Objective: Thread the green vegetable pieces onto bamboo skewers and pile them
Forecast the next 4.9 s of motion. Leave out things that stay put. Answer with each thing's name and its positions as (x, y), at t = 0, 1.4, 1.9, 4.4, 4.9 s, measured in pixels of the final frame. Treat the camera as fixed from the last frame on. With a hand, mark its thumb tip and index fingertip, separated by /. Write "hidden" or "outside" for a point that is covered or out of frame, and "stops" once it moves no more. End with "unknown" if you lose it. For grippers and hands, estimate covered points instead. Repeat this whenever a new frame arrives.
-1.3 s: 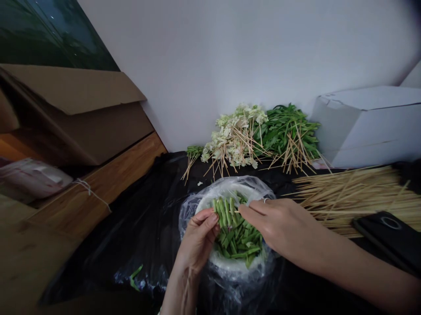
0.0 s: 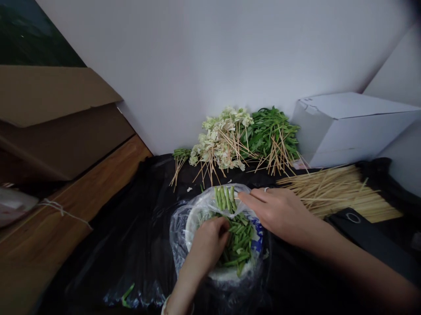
bamboo skewer with green vegetable pieces: (257, 203) (265, 241) (263, 244) (169, 162) (170, 165)
green vegetable piece: (218, 199) (220, 224) (218, 224) hidden hidden
left hand: (224, 235)/(231, 234) (212, 225)/(212, 216) (213, 227)/(213, 218) (174, 171)/(171, 169) (178, 180)/(178, 177)
right hand: (254, 203)/(241, 198) (259, 242)/(243, 230) (258, 244)/(240, 233) unknown

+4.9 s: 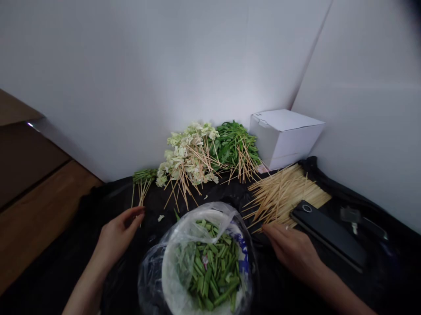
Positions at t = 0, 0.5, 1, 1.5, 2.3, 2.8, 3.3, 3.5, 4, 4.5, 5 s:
bamboo skewer: hidden hidden (270, 231) (277, 279) (288, 288) (290, 288) (293, 299) (293, 301) (283, 284) (270, 261) (273, 269)
green vegetable piece: hidden hidden hidden hidden (205, 259) (208, 262) (211, 267) (214, 266) (230, 258) (221, 242) (223, 250)
left hand: (144, 216)/(144, 210) (202, 266)/(208, 257) (203, 253)/(212, 245) (205, 251)/(213, 244) (208, 275)/(207, 256) (205, 271)/(205, 260) (210, 278)/(208, 266) (214, 276)/(212, 268) (194, 255)/(194, 257) (161, 251)/(167, 245) (190, 258)/(199, 251)
right hand: (271, 234)/(261, 229) (281, 216)/(277, 218) (264, 242)/(249, 235) (249, 300)/(223, 286) (254, 281)/(233, 269) (255, 281)/(232, 268) (256, 288)/(233, 277) (256, 288)/(234, 277) (250, 270)/(231, 265) (240, 253)/(226, 251) (244, 260)/(227, 258)

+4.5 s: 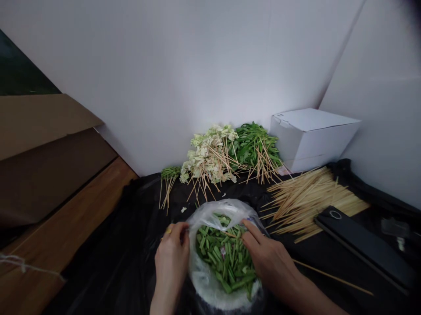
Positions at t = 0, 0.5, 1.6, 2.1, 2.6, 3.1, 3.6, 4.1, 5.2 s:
bamboo skewer: (289, 259) (292, 265) (306, 271) (298, 271) (299, 274) (301, 277) (304, 280) (304, 285) (306, 272)
green vegetable piece: (239, 234) (242, 240) (251, 245) (245, 251) (246, 251) (245, 253) (246, 254) (246, 258) (251, 243)
green vegetable piece: hidden hidden hidden (222, 242) (223, 241) (222, 245) (224, 245) (230, 250) (246, 243)
left hand: (187, 233)/(192, 230) (211, 243)/(219, 239) (217, 239)/(219, 233) (218, 249)/(219, 244) (219, 248)/(222, 238) (220, 249)/(226, 250) (222, 251)/(227, 247) (231, 259)/(233, 254) (224, 266)/(240, 248)
right hand: (258, 247)/(244, 243) (261, 252)/(245, 248) (266, 256)/(252, 248) (263, 262)/(248, 252) (267, 264)/(249, 253) (266, 266)/(248, 255) (267, 267)/(249, 257) (267, 271)/(247, 262) (270, 258)/(253, 248)

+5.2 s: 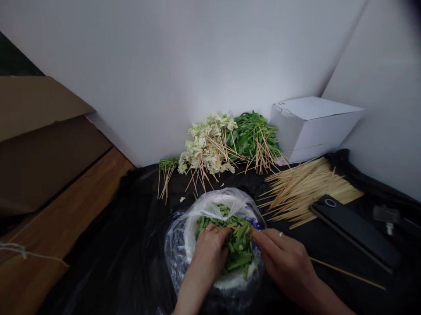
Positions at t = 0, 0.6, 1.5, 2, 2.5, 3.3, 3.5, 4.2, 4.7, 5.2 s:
bamboo skewer: (299, 254) (297, 255) (296, 260) (293, 261) (291, 261) (297, 255) (296, 258) (290, 261) stops
green vegetable piece: (247, 228) (246, 233) (245, 237) (243, 240) (241, 240) (250, 231) (248, 235) (241, 242) stops
green vegetable piece: (243, 229) (241, 232) (241, 236) (239, 238) (237, 238) (246, 230) (243, 233) (236, 239) stops
green vegetable piece: hidden (223, 227) (224, 232) (226, 234) (233, 236) (241, 229) (238, 232) (232, 238) stops
green vegetable piece: hidden hidden hidden hidden hidden hidden (211, 226) (219, 236) (215, 235) (218, 239)
left hand: (221, 251)/(236, 234) (223, 236)/(223, 228) (222, 234)/(223, 231) (224, 239)/(222, 235) (231, 241)/(230, 238) (219, 243)/(226, 238) (210, 232)/(211, 227) (215, 236)/(214, 230) (214, 233)/(213, 228) (216, 235)/(217, 231)
right hand: (265, 242)/(249, 233) (264, 246)/(247, 236) (263, 248)/(246, 241) (261, 253)/(244, 244) (260, 252)/(243, 243) (268, 243)/(252, 233) (266, 247)/(249, 238) (260, 252)/(242, 244) stops

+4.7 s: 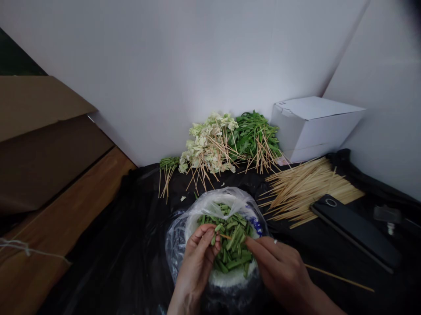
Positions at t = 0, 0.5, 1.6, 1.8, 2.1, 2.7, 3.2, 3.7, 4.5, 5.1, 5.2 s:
bamboo skewer: (289, 259) (291, 260) (296, 266) (294, 263) (299, 257) (297, 258) (296, 260) (293, 260) (295, 254) stops
green vegetable piece: (216, 234) (219, 237) (232, 239) (232, 236) (239, 230) (239, 232) (236, 234) (234, 236) hidden hidden hidden
green vegetable piece: hidden hidden hidden hidden hidden hidden (219, 227) (222, 230) (233, 227) stops
left hand: (215, 232)/(214, 227) (216, 234)/(217, 230) (228, 243)/(226, 238) (227, 239)/(226, 235) (210, 233)/(218, 228) (218, 234)/(226, 233) (218, 233)/(217, 225) (219, 236)/(218, 227) (217, 240)/(219, 237) (215, 241)/(224, 233) (217, 237)/(223, 229)
right hand: (262, 251)/(244, 242) (262, 251)/(245, 242) (262, 254)/(244, 245) (263, 251)/(246, 241) (269, 244)/(253, 234) (268, 246)/(251, 236) (265, 247)/(249, 239) (263, 250)/(246, 241) (267, 243)/(251, 233) stops

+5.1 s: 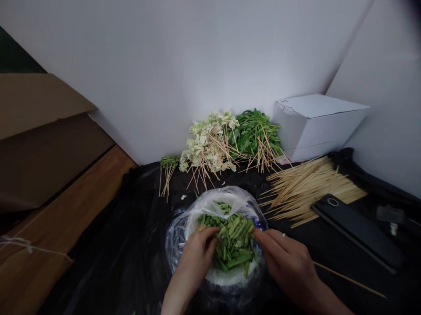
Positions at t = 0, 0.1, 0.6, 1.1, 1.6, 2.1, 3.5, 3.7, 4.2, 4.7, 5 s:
bamboo skewer: (296, 254) (297, 254) (295, 257) (296, 259) (293, 258) (247, 237) (155, 179) (157, 180) (160, 179) stops
green vegetable piece: (220, 230) (222, 227) (223, 225) (225, 228) (227, 230) (187, 216) hidden hidden hidden hidden hidden
left hand: (216, 240)/(224, 232) (218, 236)/(223, 228) (223, 233)/(223, 223) (222, 231)/(223, 226) (225, 233)/(225, 230) (187, 221)/(186, 218) (164, 177)/(161, 174) (163, 180)/(160, 178) (163, 183)/(162, 181) unknown
right hand: (268, 243)/(252, 233) (268, 243)/(252, 234) (264, 247)/(248, 237) (263, 247)/(247, 238) (263, 247)/(246, 239) (262, 246)/(251, 234) (270, 239)/(255, 229) (271, 237)/(256, 227) (299, 205)/(291, 200) (281, 200)/(277, 201) (285, 204)/(276, 200)

